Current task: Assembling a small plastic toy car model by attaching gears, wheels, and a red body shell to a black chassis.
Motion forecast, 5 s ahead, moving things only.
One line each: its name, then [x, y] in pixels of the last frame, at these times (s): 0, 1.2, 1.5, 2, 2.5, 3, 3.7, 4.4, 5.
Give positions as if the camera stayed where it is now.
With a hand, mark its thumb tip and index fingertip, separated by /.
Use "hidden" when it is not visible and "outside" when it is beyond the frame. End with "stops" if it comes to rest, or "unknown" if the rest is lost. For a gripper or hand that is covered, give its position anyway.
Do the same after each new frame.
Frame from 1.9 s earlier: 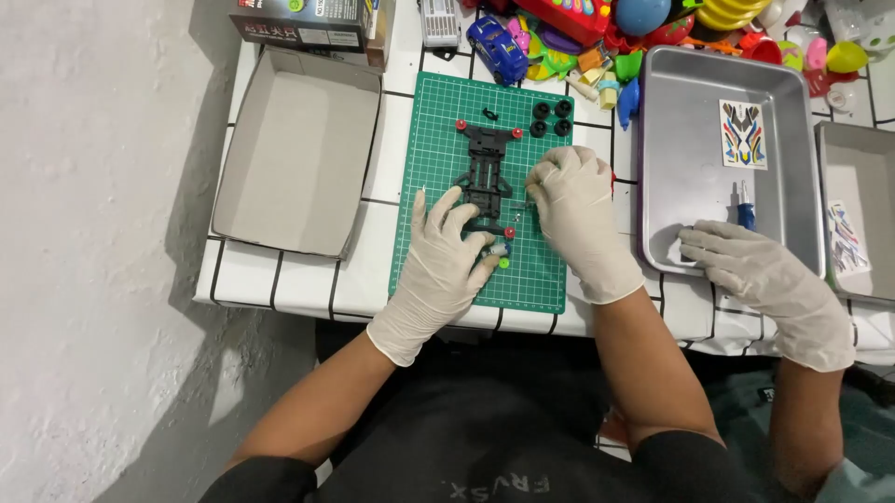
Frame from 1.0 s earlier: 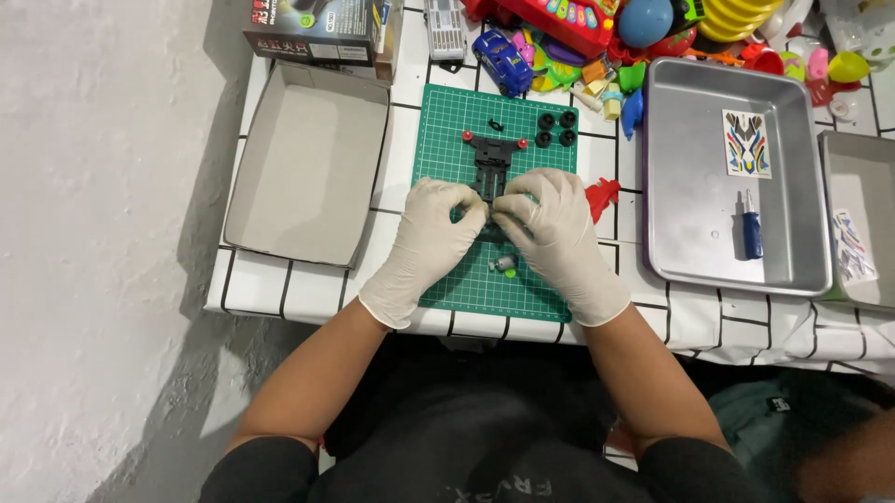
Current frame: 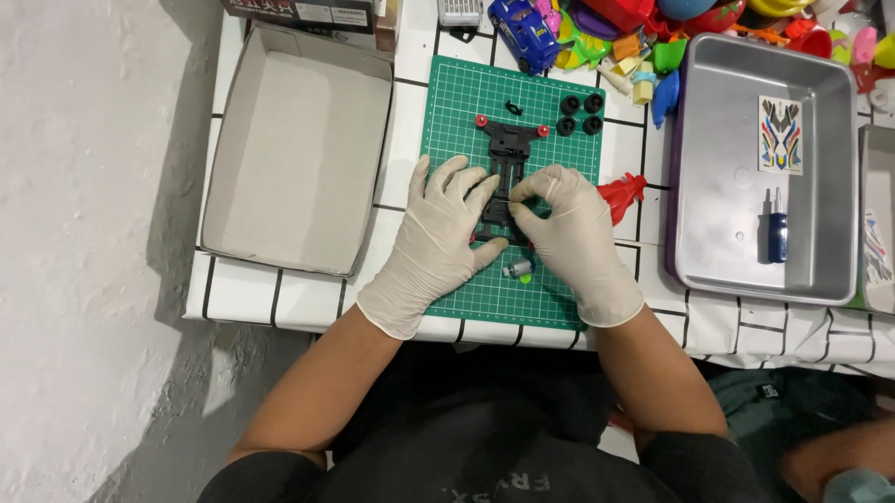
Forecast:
small metal contact clip: [539, 225] [539, 225] [539, 225] [539, 225] [538, 219] [514, 216] [505, 216] hidden hidden
left hand: [507, 242]/[496, 179] [507, 243]/[498, 175] [506, 243]/[496, 176] [509, 242]/[500, 175] [514, 230]/[514, 184] [518, 222]/[516, 219] [508, 211]/[505, 206] [497, 243]/[492, 164] [498, 243]/[491, 160]
right hand: [515, 210]/[511, 204] [517, 209]/[511, 205] [523, 201]/[516, 188] [561, 202]/[551, 192] [545, 212]/[546, 211] [512, 219]/[513, 214] [505, 216]/[509, 210] [504, 205]/[502, 194] [505, 202]/[513, 199]

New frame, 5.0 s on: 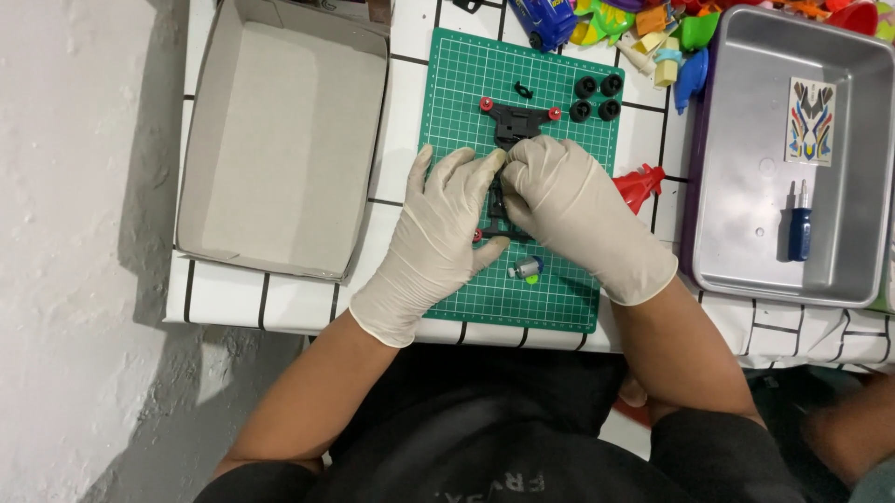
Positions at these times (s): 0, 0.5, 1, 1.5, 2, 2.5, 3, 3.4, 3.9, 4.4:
left hand: [505, 242]/[501, 154] [506, 243]/[506, 154] [512, 242]/[505, 150] [510, 242]/[507, 149] [508, 240]/[503, 149] [509, 238]/[504, 150] [514, 243]/[507, 150] [467, 239]/[477, 193] [461, 208]/[472, 185] [488, 234]/[496, 223]
right hand: [513, 197]/[522, 194] [519, 195]/[525, 196] [518, 199]/[525, 194] [519, 193]/[517, 183] [521, 191]/[517, 181] [541, 200]/[519, 200] [570, 173]/[547, 174] [590, 134]/[619, 161] [572, 219]/[576, 225] [540, 278]/[541, 260]

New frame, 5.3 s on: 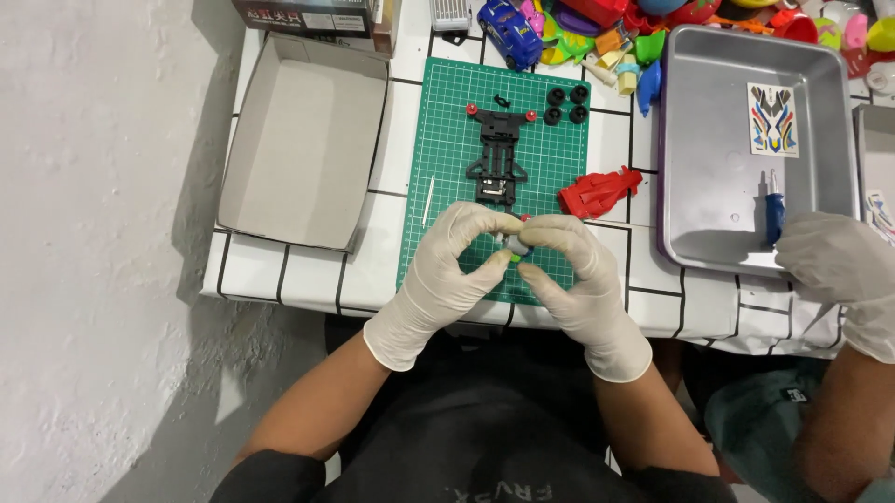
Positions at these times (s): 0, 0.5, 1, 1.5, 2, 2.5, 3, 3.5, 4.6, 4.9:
small silver and blue motor: [515, 245] [531, 262] [526, 187] [493, 182] stops
left hand: [518, 252]/[522, 227] [517, 243]/[541, 233] [492, 219]/[478, 151] [488, 207]/[483, 160] [484, 202]/[485, 161] [482, 201]/[483, 159] [482, 203]/[483, 161] [483, 202]/[483, 161] [492, 215]/[486, 154] [493, 217]/[485, 155]
right hand: [512, 261]/[520, 235] [523, 276]/[524, 240] [523, 194]/[517, 171] [496, 188]/[492, 166] [492, 188]/[488, 170] [492, 188]/[486, 174] [492, 184]/[485, 170] [493, 189]/[484, 174] [521, 183]/[518, 161] [508, 205]/[508, 178]

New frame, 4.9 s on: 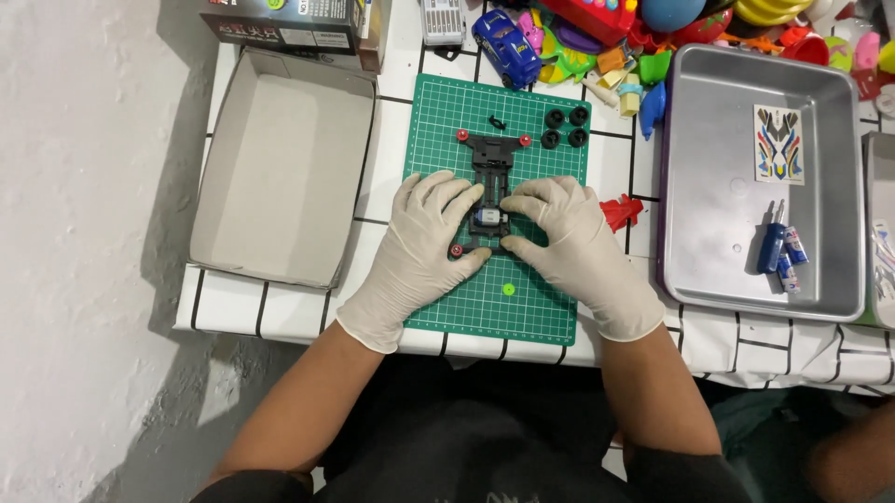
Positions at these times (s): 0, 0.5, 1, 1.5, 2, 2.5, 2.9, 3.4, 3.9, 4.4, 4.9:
black toy wheel: [550, 138] [550, 138] [550, 138] [550, 138] [550, 138] [550, 138] [550, 138] [529, 145] [520, 149] [518, 153] hidden
thin metal axle: hidden hidden [421, 227] [435, 225] [443, 215] [478, 194] [509, 176] [552, 151] [535, 153] [534, 154] hidden
left hand: [490, 253]/[482, 188] [426, 208]/[439, 197] [416, 254]/[411, 253] [417, 246]/[412, 256] [430, 233]/[423, 246] [553, 195]/[552, 190] [560, 149]/[545, 129] [534, 156]/[557, 129] [525, 157]/[547, 125] [526, 162]/[545, 129] [532, 182]/[549, 148]
right hand: [505, 241]/[506, 212] [547, 210]/[537, 205] [532, 285]/[527, 280] [533, 287]/[529, 285] [531, 291]/[528, 290] [584, 184]/[565, 181] [629, 131]/[616, 122] [563, 161]/[559, 149] [544, 164]/[539, 155] [543, 165]/[539, 159] [550, 177]/[542, 174]

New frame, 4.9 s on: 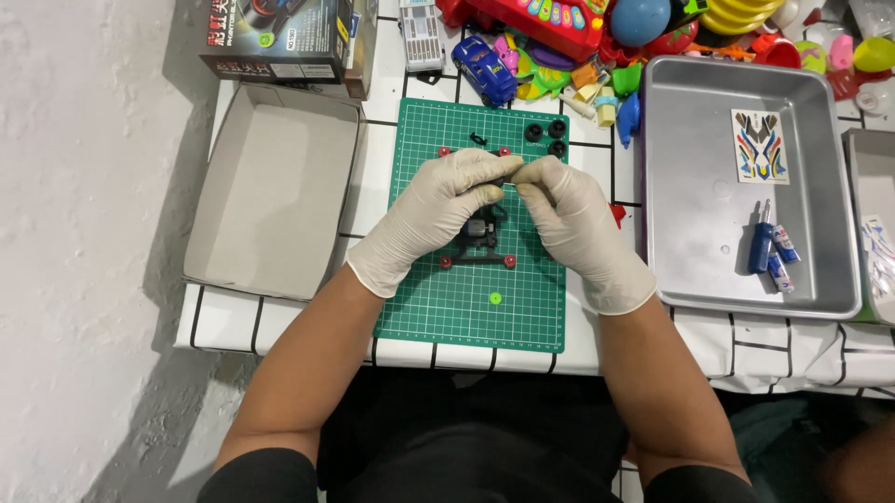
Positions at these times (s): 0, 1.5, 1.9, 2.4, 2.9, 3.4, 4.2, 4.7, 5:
black toy car chassis: [477, 215] [482, 206] [482, 213] [476, 208] [449, 224] [457, 248] stops
lime green gear: [495, 298] [495, 298] [495, 298] [495, 298] [495, 298] [494, 303] [451, 274] [417, 252] [478, 216]
black toy wheel: hidden [479, 140] [506, 179] [539, 225] [572, 271] [568, 327] [558, 334] [562, 333] [539, 327]
thin metal axle: hidden [514, 152] [511, 161] [582, 129] [566, 246] [552, 289] [546, 294] [555, 293] [529, 291]
left hand: [504, 189]/[517, 156] [489, 146]/[486, 123] [500, 163]/[508, 153] [469, 183]/[484, 166] [421, 218]/[416, 195] [494, 301]/[486, 277] [505, 297]/[494, 298] [413, 256]/[419, 246] [473, 218]/[481, 215]
right hand: [523, 184]/[515, 181] [509, 170]/[523, 136] [509, 163]/[517, 155] [570, 146]/[562, 148] [560, 287]/[556, 226] [552, 341]/[556, 288] [540, 343]/[539, 319] [549, 344]/[554, 319] [526, 335]/[524, 316]

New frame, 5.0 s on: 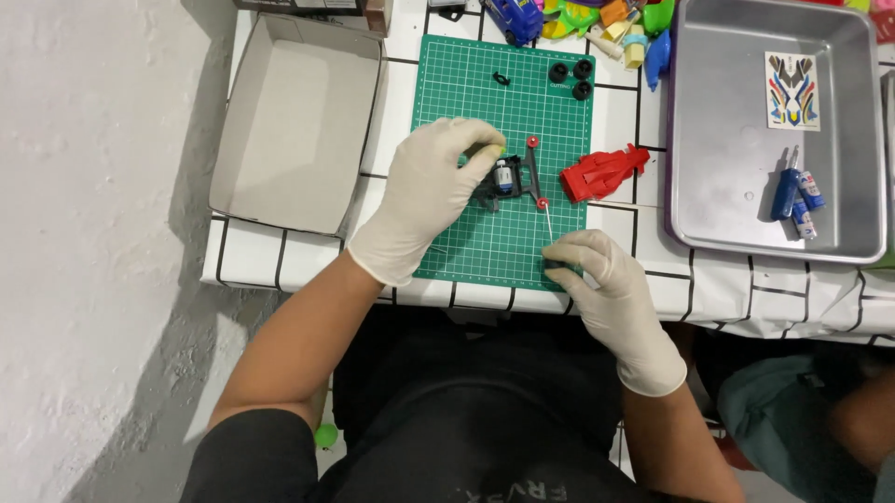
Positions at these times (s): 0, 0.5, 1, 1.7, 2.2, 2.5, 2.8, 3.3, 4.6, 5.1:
black toy car chassis: [485, 179] [488, 183] [486, 181] [485, 180] [484, 179] [485, 179] [484, 179] [484, 179] [475, 104] [484, 73]
small silver and blue motor: [503, 176] [506, 178] [504, 177] [502, 175] [501, 176] [500, 176] [501, 177] [502, 174] [494, 85] [494, 58]
lime green gear: [499, 148] hidden hidden hidden hidden hidden hidden hidden [488, 58] [479, 32]
black toy wheel: [557, 263] [535, 248] [533, 243] [526, 231] [519, 219] [517, 214] [516, 213] [517, 211] [527, 108] [540, 69]
thin metal axle: [548, 226] [524, 214] [520, 209] [517, 197] [513, 189] [511, 182] [512, 182] [511, 180] [509, 82] [509, 50]
left hand: [496, 147]/[504, 144] [510, 151]/[513, 152] [505, 154]/[509, 157] [502, 148]/[509, 154] [502, 150]/[508, 158] [504, 152]/[506, 158] [505, 154]/[507, 158] [505, 152]/[506, 158] [481, 66]/[488, 57] [470, 34]/[474, 22]
right hand: [543, 271]/[542, 251] [528, 253]/[525, 238] [529, 246]/[525, 231] [528, 235]/[521, 221] [519, 218]/[520, 206] [518, 214]/[519, 204] [518, 213]/[516, 204] [519, 213]/[518, 202] [535, 112]/[529, 87] [532, 78]/[539, 46]

